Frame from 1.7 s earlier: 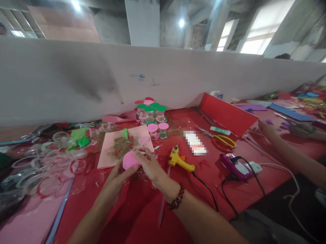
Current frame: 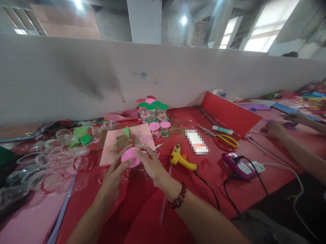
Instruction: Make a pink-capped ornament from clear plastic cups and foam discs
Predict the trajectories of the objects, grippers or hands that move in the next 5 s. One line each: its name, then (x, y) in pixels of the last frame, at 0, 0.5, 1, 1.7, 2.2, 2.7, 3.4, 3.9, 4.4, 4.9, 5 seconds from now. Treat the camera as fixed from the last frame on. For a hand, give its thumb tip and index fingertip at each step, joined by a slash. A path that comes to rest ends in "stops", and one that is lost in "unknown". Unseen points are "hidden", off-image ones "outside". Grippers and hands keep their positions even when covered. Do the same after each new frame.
clear plastic cup ornament with pink foam cap: (131, 160) (132, 160) (129, 165) (129, 166) (132, 159) (131, 157) (131, 157) (127, 160) (126, 161) (125, 163) (124, 164)
left hand: (132, 158)/(130, 147) (127, 154)/(130, 146) (129, 154)/(132, 148) (130, 154)/(133, 149) (136, 161)/(130, 145) (130, 155)/(129, 147) (124, 151)/(135, 149) (125, 153)/(131, 149) (129, 156)/(131, 155) (126, 156)/(131, 150) (126, 156)/(131, 149)
right hand: (135, 151)/(137, 151) (136, 149)/(136, 150) (132, 154)/(134, 152) (133, 154)/(134, 152) (139, 149)/(140, 148) (138, 148)/(140, 148) (138, 153)/(138, 142) (130, 162)/(126, 155) (124, 168)/(121, 159) (122, 171)/(119, 163) (121, 172)/(119, 163)

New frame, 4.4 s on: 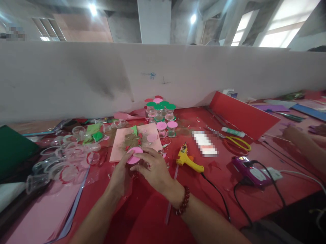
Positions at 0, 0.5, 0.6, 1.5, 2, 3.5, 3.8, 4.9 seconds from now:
clear plastic cup ornament with pink foam cap: (134, 158) (133, 160) (132, 161) (144, 151) (143, 152) (131, 148) (127, 152) (137, 149)
left hand: (137, 153)/(139, 152) (134, 153)/(139, 148) (134, 154)/(138, 146) (150, 161)/(145, 148) (148, 160)/(146, 150) (140, 155)/(139, 146) (138, 155)/(135, 146) (142, 157)/(141, 152)
right hand: (132, 164)/(130, 156) (130, 167)/(128, 160) (130, 168)/(128, 160) (151, 146)/(147, 143) (145, 149)/(142, 146) (141, 155)/(142, 146) (149, 149)/(149, 148) (147, 150)/(146, 155)

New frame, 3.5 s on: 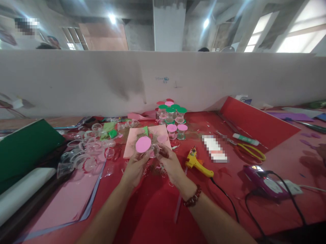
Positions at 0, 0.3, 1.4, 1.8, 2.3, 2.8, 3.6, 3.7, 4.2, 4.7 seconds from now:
clear plastic cup ornament with pink foam cap: (145, 146) (141, 150) (150, 147) (150, 149) (149, 148) (155, 155) (157, 153) (156, 154) (154, 155) (153, 155)
left hand: (153, 153)/(151, 145) (151, 153)/(148, 145) (155, 156)/(154, 151) (156, 156)/(155, 151) (155, 155)/(154, 151) (161, 165)/(160, 156) (161, 164)/(159, 154) (161, 164)/(158, 154) (160, 163)/(158, 151) (155, 162)/(154, 152)
right hand: (154, 154)/(155, 146) (161, 149)/(161, 148) (159, 150)/(158, 155) (159, 153)/(158, 158) (162, 150)/(164, 160) (149, 159)/(153, 143) (151, 157)/(154, 143) (151, 157)/(154, 142) (152, 158)/(150, 146) (155, 156)/(149, 152)

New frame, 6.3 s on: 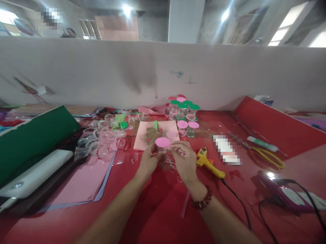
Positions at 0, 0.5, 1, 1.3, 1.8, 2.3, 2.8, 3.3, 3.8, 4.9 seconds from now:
clear plastic cup ornament with pink foam cap: (162, 147) (164, 148) (167, 151) (165, 150) (163, 154) stops
left hand: (167, 151)/(164, 143) (167, 154)/(165, 146) (172, 158)/(170, 147) (168, 151)/(168, 142) (165, 146)/(167, 148) (167, 144)/(170, 145) (166, 146)/(167, 140) (163, 144)/(167, 141) (163, 145)/(166, 140) (164, 145)/(164, 139)
right hand: (171, 147)/(169, 149) (177, 143)/(173, 145) (173, 144)/(170, 147) (173, 144)/(170, 149) (169, 146)/(168, 149) (168, 146)/(167, 151) (167, 146)/(166, 153) (168, 147)/(167, 152) (166, 147)/(165, 153) (169, 145)/(167, 151)

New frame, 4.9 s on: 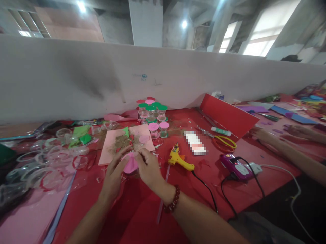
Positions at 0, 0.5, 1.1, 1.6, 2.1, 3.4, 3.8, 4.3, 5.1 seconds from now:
clear plastic cup ornament with pink foam cap: (130, 165) (133, 159) (133, 161) (132, 162) (130, 161) (127, 164) (129, 166) (123, 164) (131, 165)
left hand: (129, 156)/(131, 148) (130, 155)/(130, 145) (135, 159)/(132, 145) (135, 159)/(134, 147) (133, 157)/(135, 148) (131, 156)/(133, 150) (131, 156)/(134, 153) (126, 165)/(128, 154) (128, 155)/(135, 152)
right hand: (136, 154)/(135, 160) (142, 151)/(136, 152) (141, 150)/(138, 158) (140, 150)/(138, 157) (137, 152)/(137, 155) (133, 156)/(128, 157) (135, 154)/(135, 162) (129, 156)/(131, 154) (131, 155)/(131, 159)

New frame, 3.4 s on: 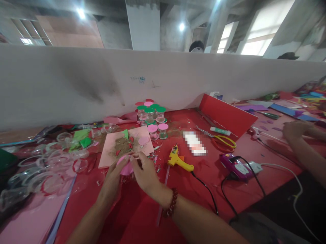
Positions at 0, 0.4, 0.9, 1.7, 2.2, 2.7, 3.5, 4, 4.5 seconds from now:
left hand: (130, 158)/(132, 152) (130, 158)/(133, 155) (125, 167)/(127, 156) (127, 157)/(134, 154) (125, 157)/(132, 153) (122, 158)/(125, 154) (127, 155)/(132, 154) unknown
right hand: (131, 158)/(127, 159) (134, 156)/(134, 164) (128, 158)/(130, 157) (129, 157)/(130, 161) (129, 157)/(129, 163) (130, 158)/(133, 153) (133, 161)/(131, 164) (134, 158)/(131, 165) (135, 157)/(134, 164)

